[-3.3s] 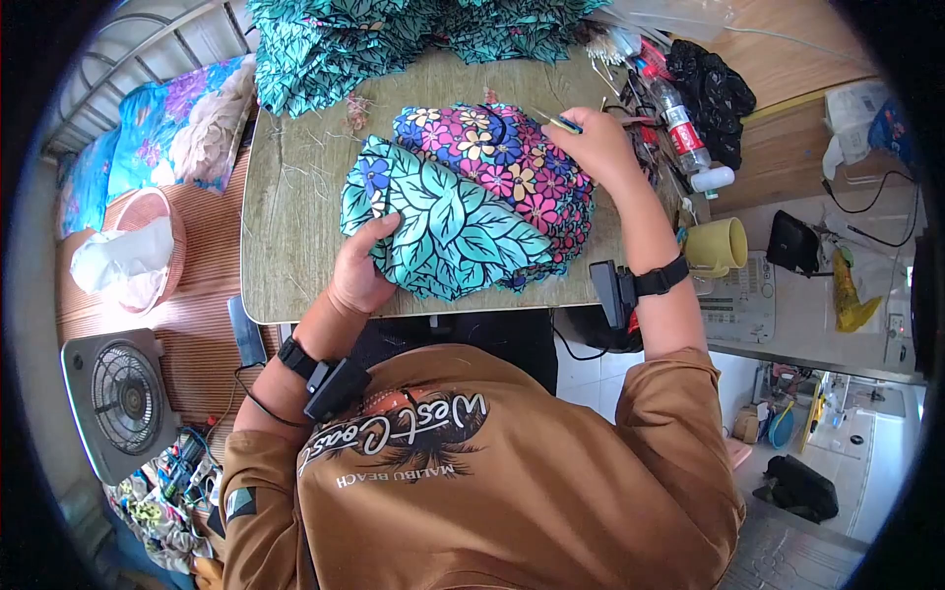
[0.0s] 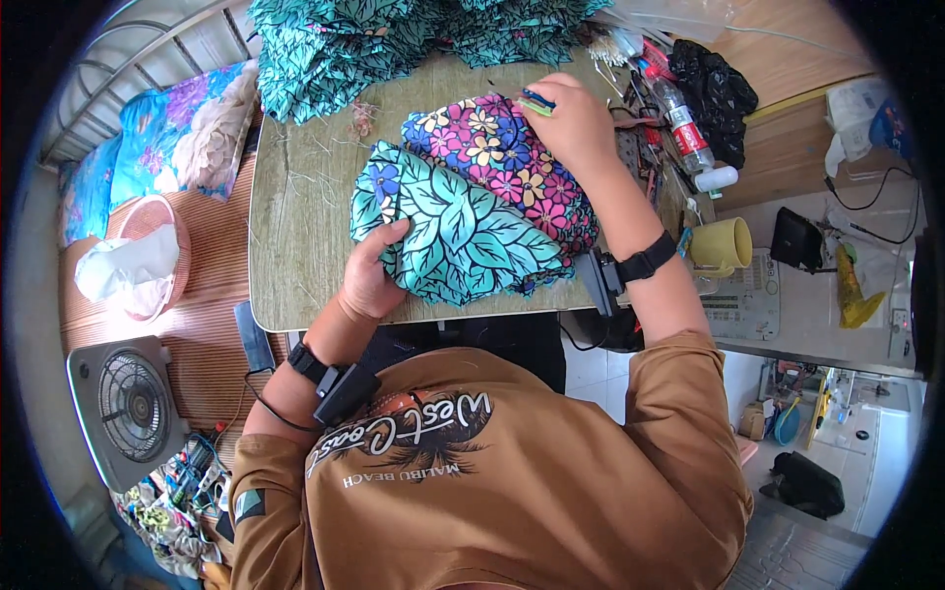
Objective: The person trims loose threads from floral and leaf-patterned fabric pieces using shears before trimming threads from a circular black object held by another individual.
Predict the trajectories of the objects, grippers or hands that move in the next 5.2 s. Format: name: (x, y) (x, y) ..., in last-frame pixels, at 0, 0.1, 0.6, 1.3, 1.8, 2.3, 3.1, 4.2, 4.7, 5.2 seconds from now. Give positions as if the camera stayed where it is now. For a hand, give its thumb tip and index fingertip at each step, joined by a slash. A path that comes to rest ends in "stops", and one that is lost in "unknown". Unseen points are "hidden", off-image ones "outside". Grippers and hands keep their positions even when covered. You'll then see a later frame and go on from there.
green and blue thread snips: (532, 102) (533, 98) (400, 303) (491, 163) (536, 163) (520, 172) (517, 173) (519, 173) (578, 132) (551, 123)
left hand: (406, 221)/(428, 190) (407, 220)/(432, 191) (363, 221)/(421, 200) (411, 219)/(438, 193) (408, 218)/(438, 194) unknown
right hand: (516, 103)/(528, 88) (517, 102)/(528, 85) (421, 297)/(404, 272) (486, 171)/(491, 140) (524, 176)/(534, 151) (518, 185)/(513, 157) (515, 187)/(510, 159) (517, 184)/(514, 159) (554, 137)/(564, 123) (540, 133)/(554, 132)

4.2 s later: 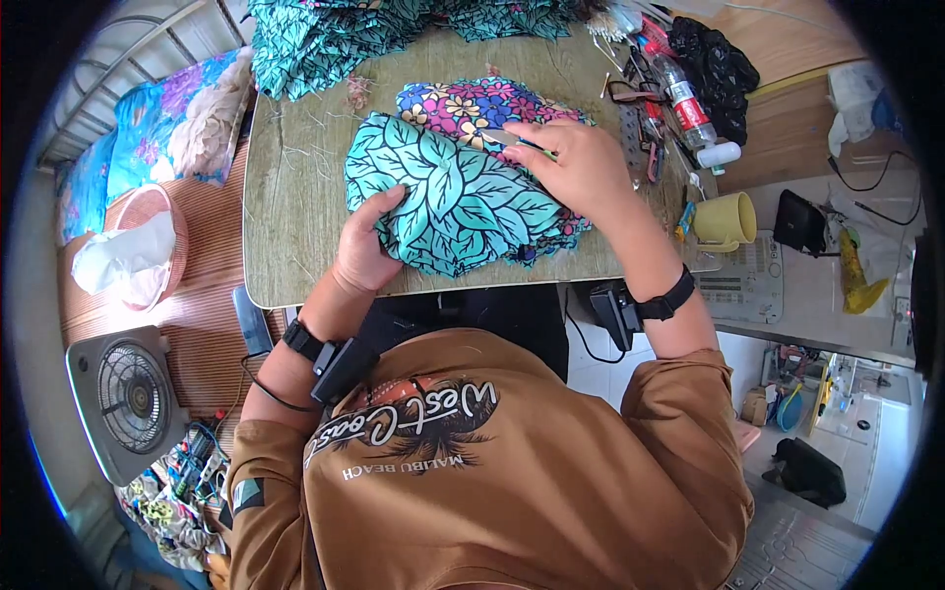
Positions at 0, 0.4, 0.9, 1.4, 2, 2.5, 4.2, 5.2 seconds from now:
green and blue thread snips: (517, 140) (577, 101) (550, 94) (531, 84) (459, 126) (443, 214) (514, 142) (516, 136)
right hand: (514, 152)/(511, 127) (552, 105)/(562, 93) (538, 104)/(552, 104) (524, 94)/(534, 83) (462, 148)/(461, 117) (449, 232)/(437, 192) (509, 153)/(510, 127) (509, 150)/(509, 122)

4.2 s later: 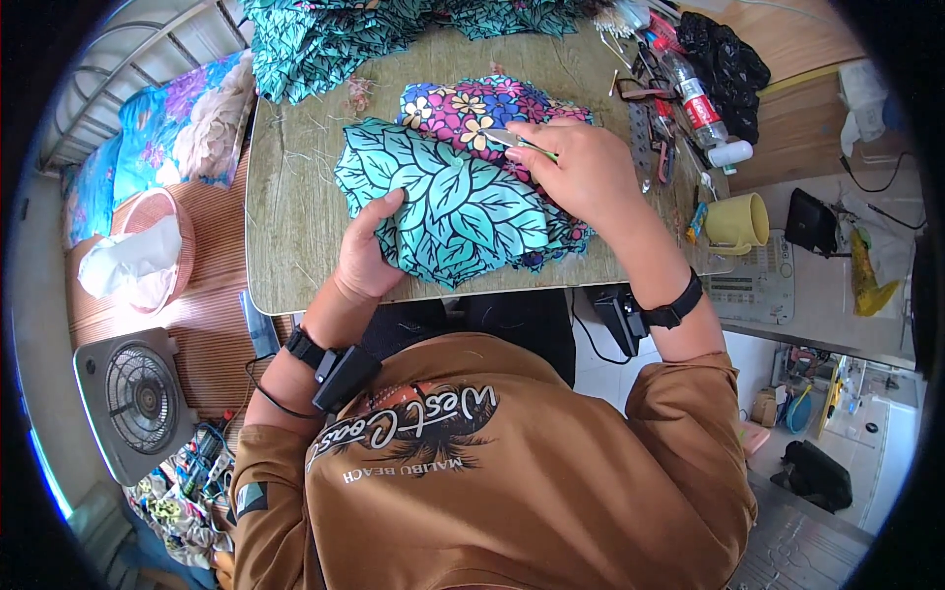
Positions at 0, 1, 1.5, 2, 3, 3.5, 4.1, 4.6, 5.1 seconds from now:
green and blue thread snips: (520, 143) (522, 138) (521, 137) (551, 110) (578, 96) (583, 94) (571, 94) (580, 85) (445, 258)
left hand: (399, 191)/(434, 165) (400, 188)/(437, 163) (397, 185)/(438, 164) (396, 187)/(435, 167) (396, 190)/(430, 170) (397, 188)/(434, 169) (397, 189)/(432, 169) (396, 186)/(432, 167) (353, 178)/(427, 158)
right hand: (515, 155)/(516, 128) (515, 152)/(515, 123) (512, 152)/(512, 124) (537, 122)/(545, 103) (566, 101)/(577, 97) (571, 94)/(579, 81) (559, 104)/(575, 106) (541, 98)/(559, 85) (454, 268)/(446, 234)

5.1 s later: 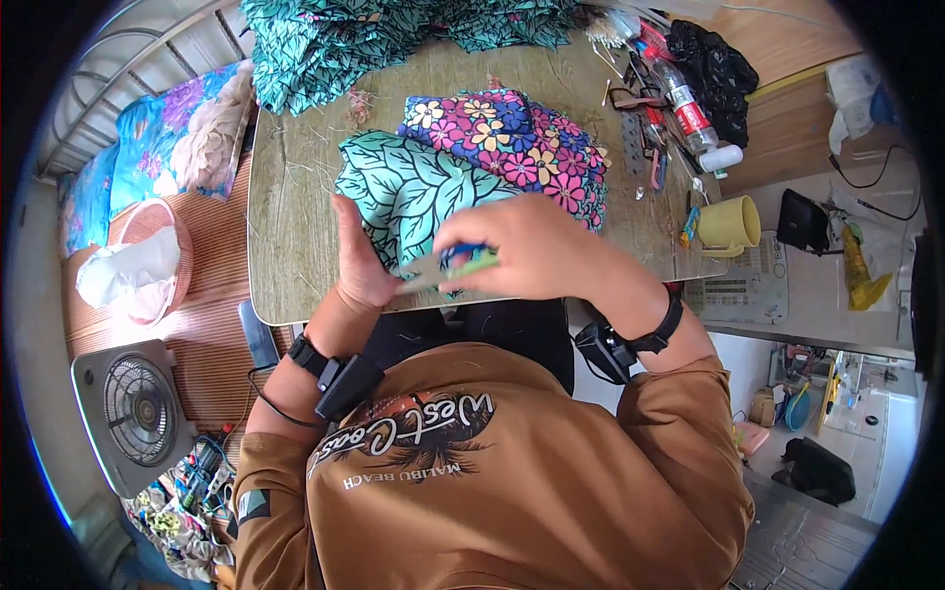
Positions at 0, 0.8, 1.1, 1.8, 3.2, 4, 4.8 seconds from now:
green and blue thread snips: (447, 267) (529, 145) (570, 116) (595, 113) (548, 151) (589, 131) (581, 119)
left hand: (355, 190)/(427, 169) (393, 196)/(427, 173) (390, 195)/(426, 177) (389, 195)/(425, 176) (378, 188)/(419, 171) unknown
right hand: (456, 276)/(448, 244) (525, 158)/(524, 130) (552, 126)/(560, 107) (566, 115)/(577, 105) (546, 164)/(544, 140) (575, 136)/(584, 129) (573, 123)/(584, 123)

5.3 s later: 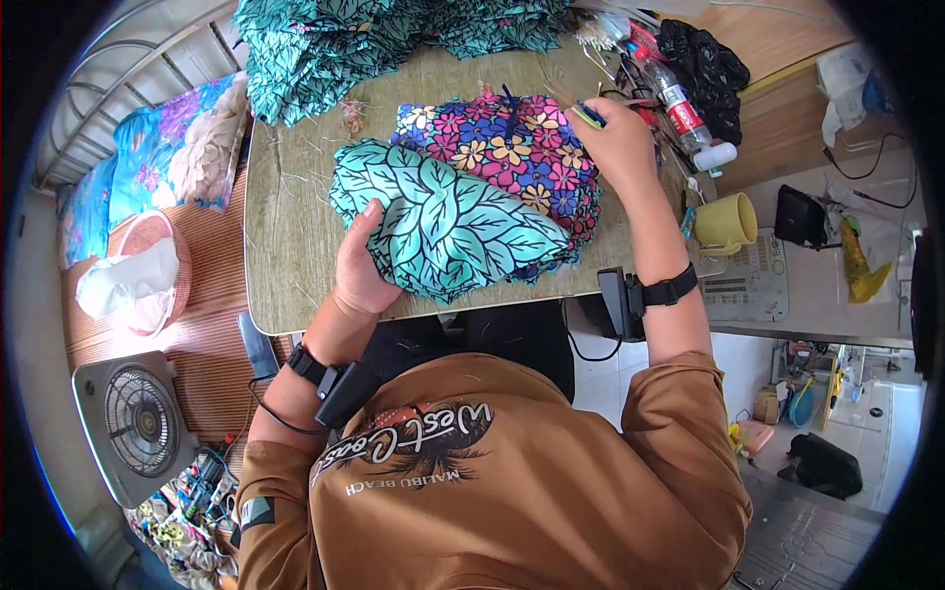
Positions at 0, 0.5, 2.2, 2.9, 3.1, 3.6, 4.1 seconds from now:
green and blue thread snips: (577, 108) (590, 99) (522, 150) (586, 126) (577, 122) (570, 104) (442, 303)
right hand: (568, 113)/(582, 112) (568, 100)/(575, 78) (516, 159)/(519, 135) (566, 125)/(577, 121) (561, 123)/(576, 117) (549, 109)/(565, 96) (454, 297)/(434, 280)

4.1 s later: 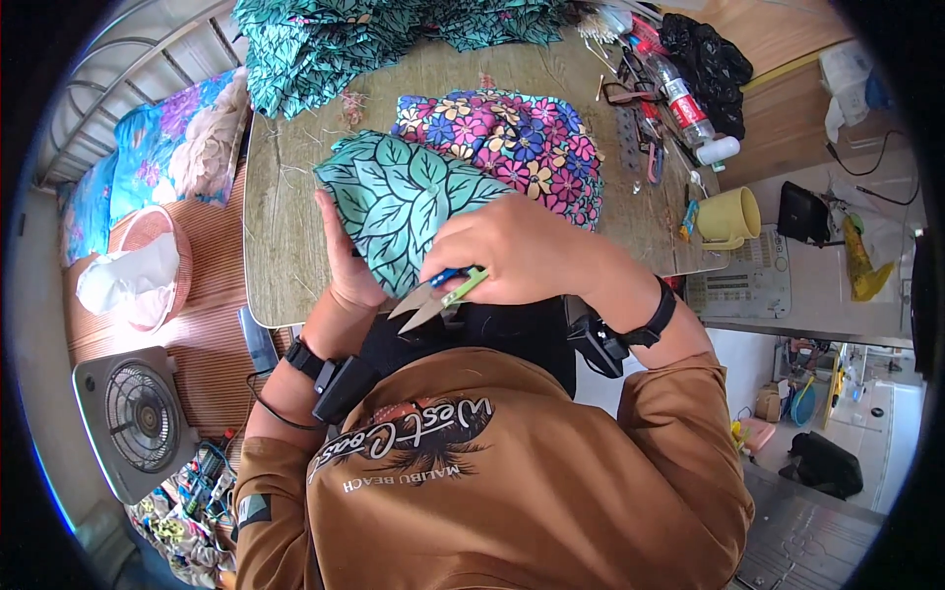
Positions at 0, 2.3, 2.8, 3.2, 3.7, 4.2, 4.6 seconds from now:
green and blue thread snips: (440, 294) (587, 126) (597, 122) (411, 291) (530, 145) (510, 149) (508, 149)
left hand: (333, 189)/(404, 156) (358, 186)/(406, 164) (360, 187)/(404, 166) (339, 196)/(406, 169) (323, 192)/(398, 156) (347, 187)/(408, 158) (346, 185)/(407, 159)
right hand: (452, 288)/(432, 271) (575, 129)/(582, 119) (574, 123)/(587, 118) (435, 278)/(418, 249) (517, 163)/(520, 128) (504, 164)/(506, 137) (501, 162)/(503, 137)

